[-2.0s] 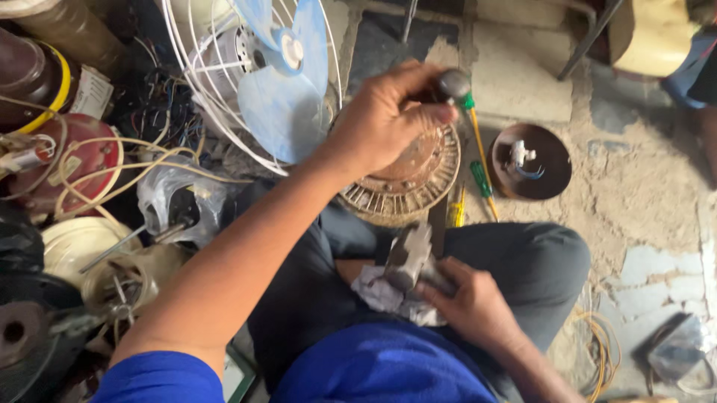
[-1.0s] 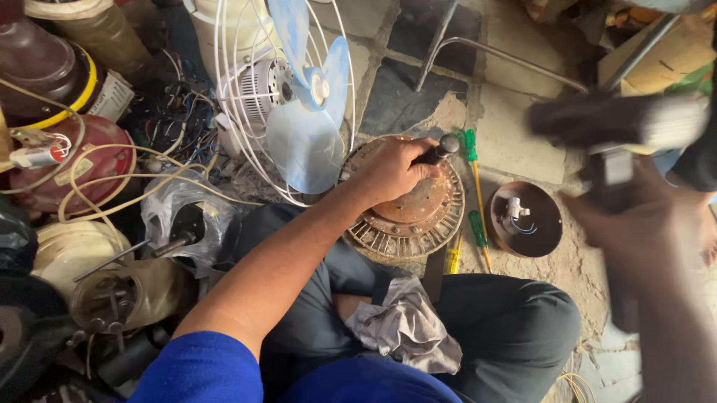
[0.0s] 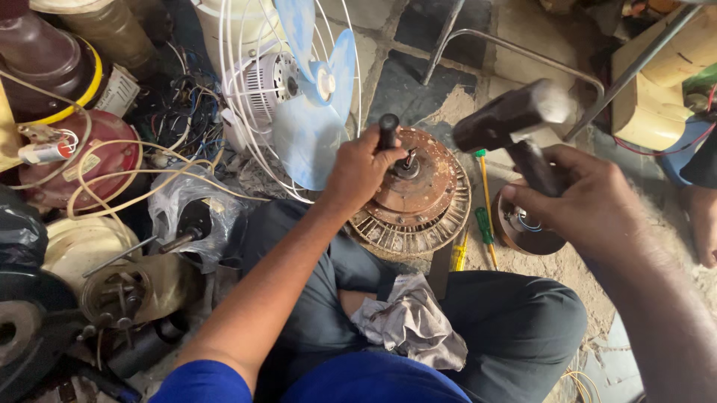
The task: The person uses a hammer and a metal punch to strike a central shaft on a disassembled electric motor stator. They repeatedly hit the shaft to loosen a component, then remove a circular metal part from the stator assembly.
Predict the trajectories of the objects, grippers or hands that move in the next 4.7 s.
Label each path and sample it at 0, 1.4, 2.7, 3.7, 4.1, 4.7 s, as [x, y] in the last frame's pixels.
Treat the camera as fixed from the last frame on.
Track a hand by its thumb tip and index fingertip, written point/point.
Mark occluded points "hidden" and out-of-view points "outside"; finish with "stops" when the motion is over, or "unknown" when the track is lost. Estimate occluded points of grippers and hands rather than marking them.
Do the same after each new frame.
steel hammer: [532, 162] [661, 80] [456, 131] [487, 95] [546, 241] [435, 328]
dark metal punch: [389, 137] [430, 133] [402, 146] [409, 127] [375, 129] [407, 143]
left hand: [404, 153]/[398, 132] [440, 152]/[428, 138] [418, 161]/[408, 149] [421, 138]/[420, 126] [404, 132]/[385, 139] [421, 153]/[411, 135]
right hand: [507, 194]/[526, 176] [624, 101]/[622, 87] [455, 160]/[472, 143] [480, 108]/[499, 90] [514, 233]/[525, 209] [425, 332]/[425, 316]

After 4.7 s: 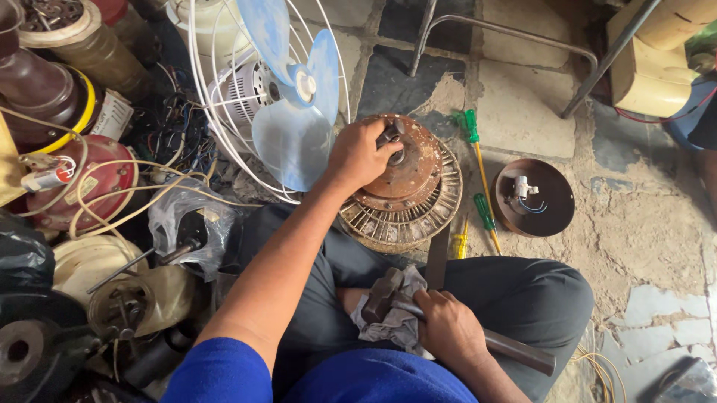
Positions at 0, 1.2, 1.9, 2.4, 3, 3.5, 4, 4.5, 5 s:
steel hammer: [431, 317] [419, 301] stops
dark metal punch: [388, 135] [370, 137] [334, 188] [336, 192] [336, 193] [394, 187] [392, 191] [389, 190] [388, 186]
rusty round motor housing with shaft: [395, 165] [393, 156] [385, 159] [383, 158] [385, 161] [385, 157] stops
left hand: [401, 145]/[390, 127] [398, 142]/[369, 143] [352, 187]/[339, 185] [347, 190]/[341, 181] [351, 188]/[337, 185] [395, 200]/[390, 169] [386, 198]/[397, 165] stops
right hand: [422, 321]/[421, 306] [444, 178]/[441, 163] [438, 178]/[438, 169] stops

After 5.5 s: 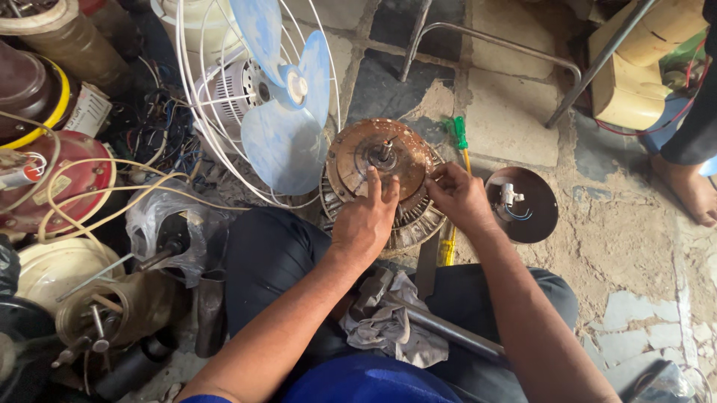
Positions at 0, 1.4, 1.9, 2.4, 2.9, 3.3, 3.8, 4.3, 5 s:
dark metal punch: [385, 195] [390, 198] [388, 197] [388, 199] [388, 198] [384, 198] [397, 191] [418, 180] [418, 181]
left hand: [378, 209]/[391, 174] [390, 209]/[399, 177] [388, 206]/[398, 182] [389, 206]/[400, 181] [389, 206]/[400, 180] [388, 202]/[399, 178] [393, 201]/[408, 180] [417, 189]/[412, 155] [416, 187]/[410, 151]
right hand: [429, 185]/[433, 177] [447, 190]/[450, 180] [421, 200]/[427, 198] [420, 200]/[427, 196] [421, 201]/[427, 196] [420, 203]/[435, 190] [449, 167]/[456, 152] [447, 175]/[451, 164] [428, 196]/[432, 188]

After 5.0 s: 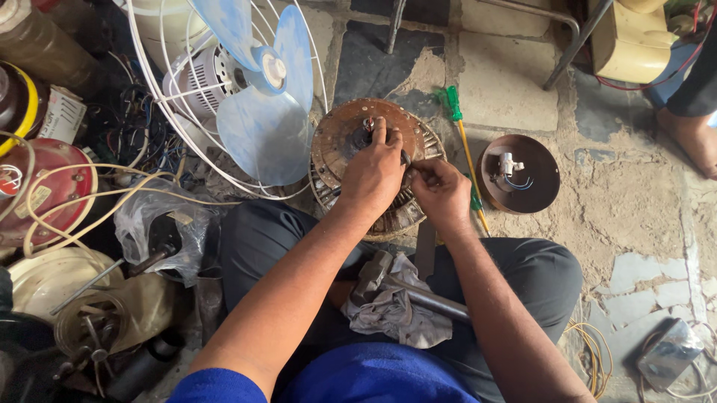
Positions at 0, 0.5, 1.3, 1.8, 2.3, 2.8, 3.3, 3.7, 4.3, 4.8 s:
dark metal punch: [403, 159] [403, 158] [404, 159] [403, 160] [405, 162] [352, 185] stops
left hand: [401, 166]/[393, 129] [398, 166]/[393, 129] [397, 168]/[393, 131] [396, 168]/[391, 130] [395, 167]/[394, 131] [357, 193]/[350, 166] [351, 197]/[349, 157] stops
right hand: [415, 175]/[419, 165] [417, 175]/[418, 166] [413, 174]/[421, 172] [414, 175]/[415, 166] [413, 173]/[418, 169] [392, 149]/[401, 118] [362, 133]/[367, 117] [355, 137]/[360, 113] [361, 134]/[365, 117] [362, 131]/[367, 110]

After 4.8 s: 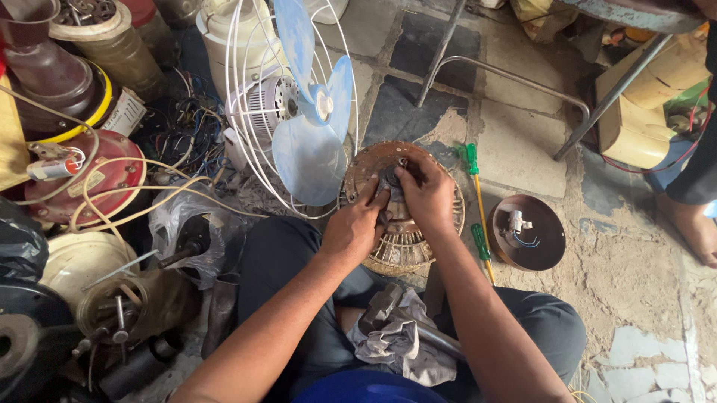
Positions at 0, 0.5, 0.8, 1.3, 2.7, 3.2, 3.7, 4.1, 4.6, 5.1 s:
steel hammer: [421, 330] [434, 335] [434, 338] [510, 235] [587, 175] [509, 126] [498, 135] [546, 130] [492, 139] [532, 126]
dark metal punch: [382, 216] [409, 158] [433, 155] [431, 158] [393, 135] [400, 146] [392, 143] [424, 149] [422, 156] [409, 156]
left hand: [380, 228]/[384, 191] [426, 153]/[422, 150] [453, 168]/[446, 155] [439, 175]/[433, 162] [398, 119]/[393, 113] [414, 159]/[410, 147] [409, 154]/[403, 137] [443, 162]/[439, 142] [439, 168]/[429, 159] [421, 168]/[416, 144]
right hand: [400, 170]/[407, 152] [415, 317]/[424, 303] [421, 349]/[425, 318] [498, 254]/[514, 253] [562, 184]/[571, 182] [493, 145]/[505, 117] [490, 158]/[501, 128] [530, 149]/[549, 117] [488, 164]/[498, 130] [515, 140]/[540, 97]

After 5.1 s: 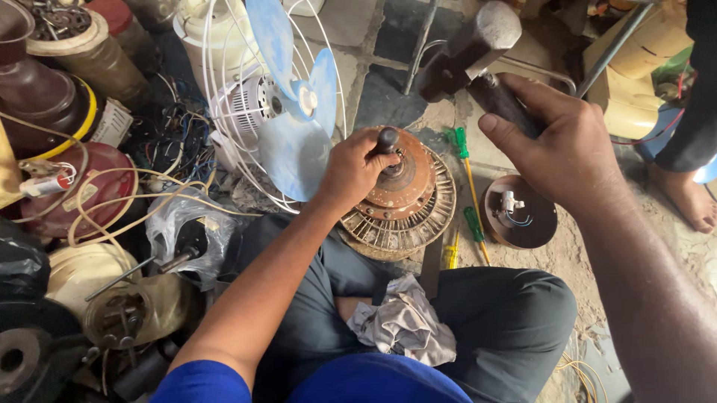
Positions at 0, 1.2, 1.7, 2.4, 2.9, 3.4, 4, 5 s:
steel hammer: [502, 106] [444, 303] [424, 330] [415, 328] stops
dark metal punch: [385, 146] [389, 147] [393, 151] [391, 152] [308, 280] [323, 306] stops
left hand: [399, 157]/[391, 132] [404, 159]/[385, 142] [394, 157]/[404, 143] [408, 158]/[387, 143] [316, 286]/[304, 272] [334, 307]/[327, 294] [386, 231]/[355, 156] [388, 233]/[355, 157]
right hand: [483, 123]/[507, 76] [441, 309]/[434, 279] [415, 339]/[401, 309] [422, 239]/[422, 217] [383, 170]/[402, 149] [388, 165]/[391, 149] stops

